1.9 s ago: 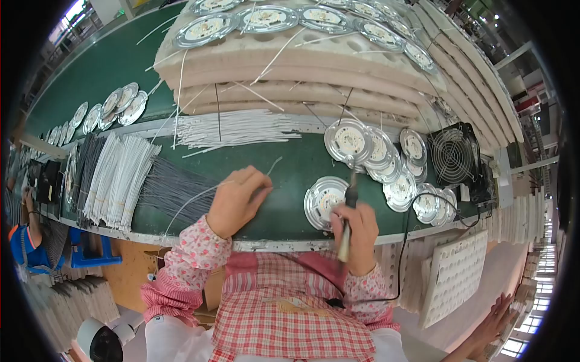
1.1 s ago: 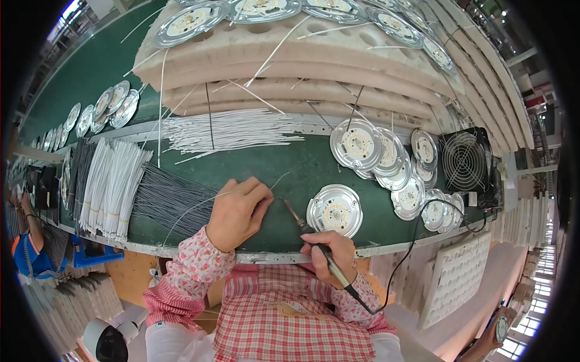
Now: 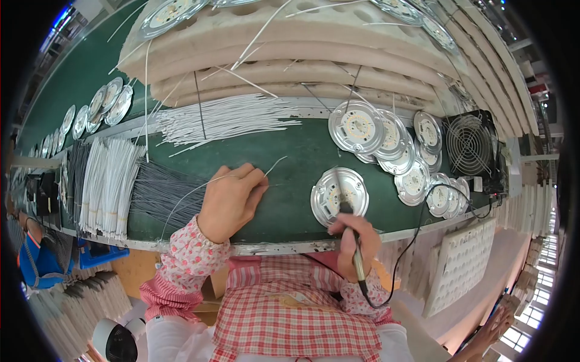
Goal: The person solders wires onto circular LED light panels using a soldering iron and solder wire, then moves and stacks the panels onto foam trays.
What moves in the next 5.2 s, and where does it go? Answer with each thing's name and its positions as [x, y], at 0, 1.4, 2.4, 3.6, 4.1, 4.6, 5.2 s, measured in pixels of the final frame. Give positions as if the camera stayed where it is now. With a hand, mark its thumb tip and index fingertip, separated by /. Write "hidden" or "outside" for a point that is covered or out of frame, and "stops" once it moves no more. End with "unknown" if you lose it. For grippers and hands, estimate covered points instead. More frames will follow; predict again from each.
soldering iron: [351, 228] [364, 225] [350, 201] [366, 239] [359, 242] [359, 239] [359, 214]
thin silver solder wire: [216, 179] [258, 225] [255, 194] [245, 197] [252, 197] [253, 215] [274, 215]
round LED panel: [339, 197] [343, 216] [319, 209] [317, 201] [317, 201] [316, 201] [323, 212]
left hand: [262, 188]/[262, 185] [325, 228]/[333, 223] [305, 213]/[312, 202] [303, 208]/[293, 212] [308, 209]/[299, 210] [286, 210]/[314, 195] [293, 211]/[327, 204]
right hand: [334, 233]/[339, 217] [355, 251]/[355, 186] [302, 247]/[345, 187] [358, 240]/[354, 226] [351, 239]/[346, 226] [353, 237]/[346, 226] [314, 244]/[358, 197]

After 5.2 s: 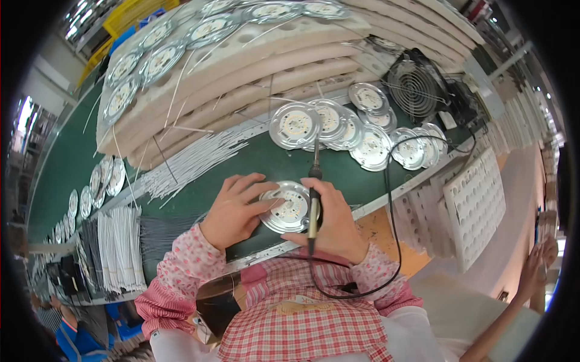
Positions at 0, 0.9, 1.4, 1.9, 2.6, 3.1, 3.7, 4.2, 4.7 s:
soldering iron: [314, 195] [361, 244] [374, 243] [380, 226] [373, 239] [352, 237] [345, 240] [351, 239] [360, 239]
thin silver solder wire: [246, 223] [271, 209] [279, 166] [300, 152] [261, 197] [267, 204] [270, 199] [269, 187] [266, 190]
round LED panel: [287, 206] [320, 193] [327, 179] [344, 175] [321, 192] stops
gray lead wire: hidden [370, 207] [375, 202] [390, 207] [379, 214] [362, 213] [361, 213] [364, 213] [369, 215]
left hand: [260, 214]/[283, 197] [316, 213]/[313, 196] [323, 204]/[314, 178] [342, 196]/[324, 177] [306, 221]/[311, 197] [310, 208]/[306, 207] [311, 206]/[305, 207] [313, 194]/[312, 192] [315, 194]/[308, 194]
right hand: [288, 236]/[305, 180] [351, 243]/[355, 232] [361, 242]/[366, 232] [371, 223]/[374, 215] [367, 236]/[370, 222] [343, 235]/[346, 224] [338, 236]/[339, 226] [341, 236]/[344, 226] [352, 237]/[355, 225]

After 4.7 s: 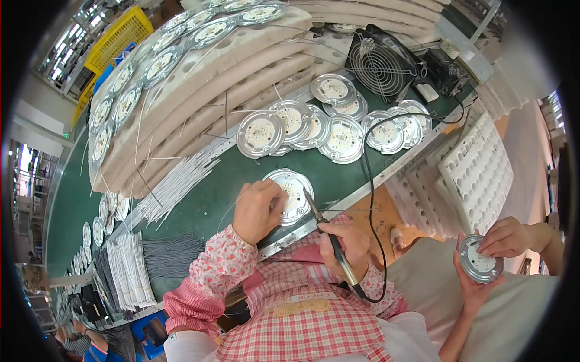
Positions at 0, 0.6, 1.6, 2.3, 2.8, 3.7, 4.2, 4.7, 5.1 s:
soldering iron: [331, 237] [317, 206] [301, 198] [291, 196] [284, 194] [281, 196] [271, 202] [273, 203] [261, 210]
thin silver solder wire: [237, 202] [227, 229] [213, 199] hidden hidden [200, 223] [200, 235] [200, 229] [200, 227]
round LED panel: [286, 196] [284, 197] [271, 201] [264, 207] [277, 208] [266, 211] [255, 220] [251, 220] [243, 217]
gray lead wire: [344, 210] hidden hidden hidden hidden hidden hidden hidden [273, 173]
white lead wire: hidden hidden hidden hidden hidden [226, 223] [229, 231] [229, 233] [194, 238]
left hand: [284, 197]/[278, 198] [275, 226]/[274, 211] [255, 195]/[248, 187] [188, 174]/[187, 172] [191, 171]/[186, 167] [250, 217]/[250, 207] [247, 228]/[247, 219] [246, 225]/[246, 218] [249, 216]/[238, 215]
right hand: [323, 236]/[322, 224] [316, 216]/[300, 198] [280, 222]/[288, 189] [262, 231]/[269, 186] [265, 238]/[278, 184] [275, 242]/[269, 177] [260, 263]/[261, 188] [249, 259]/[256, 192] [244, 243]/[244, 199]

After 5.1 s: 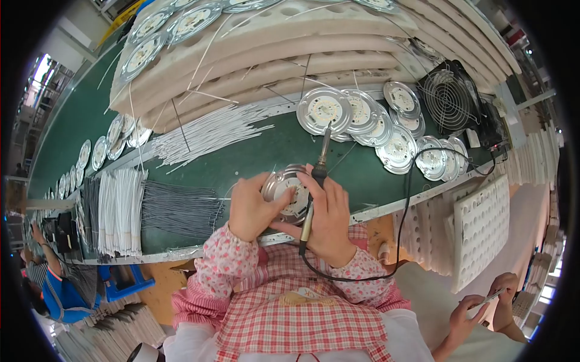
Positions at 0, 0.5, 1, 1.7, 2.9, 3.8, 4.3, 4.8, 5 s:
soldering iron: [314, 192] [342, 216] [337, 219] [342, 202] [368, 157] outside outside [457, 222] [434, 242]
thin silver solder wire: [231, 188] [236, 200] [244, 199] [246, 196] hidden hidden hidden hidden hidden
round LED panel: [290, 193] [291, 190] [291, 190] [291, 190] [318, 164] outside hidden hidden hidden
white lead wire: [222, 199] [225, 195] [227, 196] [225, 196] [244, 202] hidden hidden hidden hidden
bunch of round LED panels: [129, 131] [129, 131] [129, 131] [129, 131] [126, 129] [114, 127] [103, 131] [88, 137] [80, 141]
left hand: [294, 193]/[278, 187] [279, 200]/[275, 194] [283, 199]/[283, 191] [285, 190]/[284, 183] [156, 141]/[124, 118] [122, 145]/[109, 126] unknown
right hand: [278, 220]/[304, 175] [332, 217]/[325, 204] [331, 219]/[320, 210] [336, 203]/[325, 199] [312, 213]/[353, 133] outside unknown

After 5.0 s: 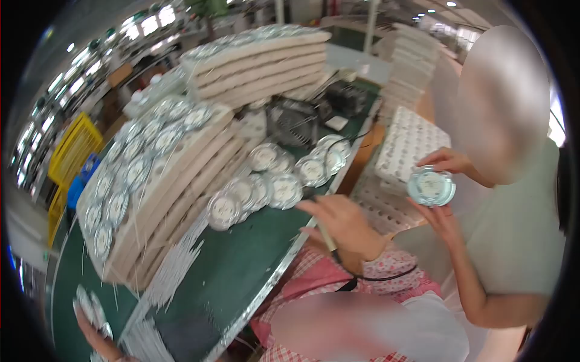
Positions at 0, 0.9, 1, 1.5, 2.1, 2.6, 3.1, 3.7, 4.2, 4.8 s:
soldering iron: [319, 221] [290, 205] [291, 205] [253, 260] [237, 261] [216, 264] [227, 247] [225, 252] [227, 254] [231, 269]
thin silver solder wire: hidden [214, 235] [214, 237] [205, 281] [198, 329] [165, 324] [173, 313] [192, 300] [199, 302] [192, 302]
bunch of round LED panels: [92, 312] [257, 208] stops
round LED panel: hidden [247, 221] [244, 221] [227, 275] [227, 275] [221, 275] [230, 266] [228, 266] [228, 273] [217, 279]
gray lead wire: hidden hidden hidden hidden hidden [190, 305] [195, 289] [217, 276] hidden hidden
left hand: [92, 318]/[77, 304] [257, 233]/[225, 199] [253, 231]/[224, 196] [247, 285]/[236, 280] [222, 312]/[218, 317] [188, 309]/[182, 307] [197, 292]/[192, 288] [220, 278]/[215, 270] [224, 282]/[218, 274] [224, 277]/[218, 272]
right hand: [308, 229]/[303, 202] [283, 222]/[279, 195] [283, 223]/[279, 196] [254, 275]/[237, 266] [240, 278]/[232, 272] [233, 294]/[206, 268] [239, 292]/[219, 250] [234, 274]/[219, 250] [232, 298]/[214, 258] [236, 296]/[222, 262]

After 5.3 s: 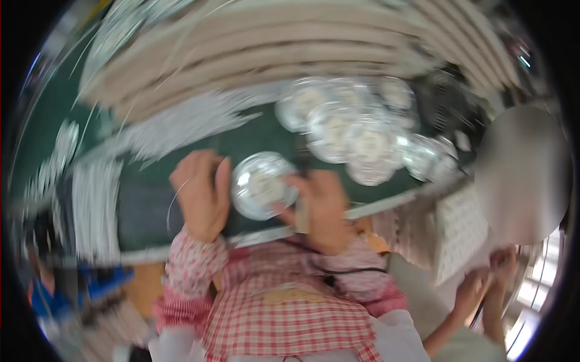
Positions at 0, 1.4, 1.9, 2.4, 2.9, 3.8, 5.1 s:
soldering iron: [302, 186] [317, 195] [287, 177] [317, 227] [333, 201] [329, 180] [305, 192]
thin silver solder wire: [181, 187] [207, 205] [205, 219] [214, 113] hidden hidden [219, 193]
round LED panel: [265, 186] [263, 182] [263, 183] [291, 226] [303, 189] [304, 165] [288, 181]
gray lead wire: hidden hidden hidden hidden [241, 188] [249, 120] [240, 120]
white lead wire: hidden hidden hidden hidden [242, 119] [223, 150] [204, 198]
left hand: [227, 164]/[221, 166] [247, 195]/[255, 181] [240, 203]/[256, 179] [254, 115]/[255, 105] [255, 118]/[256, 112] [252, 143]/[247, 136] [264, 191]/[271, 180]
right hand: [277, 207]/[286, 180] [316, 194]/[303, 189] [266, 212]/[274, 167] [317, 240]/[308, 217] [311, 201]/[316, 184] [306, 183]/[317, 166] [279, 198]/[291, 172]

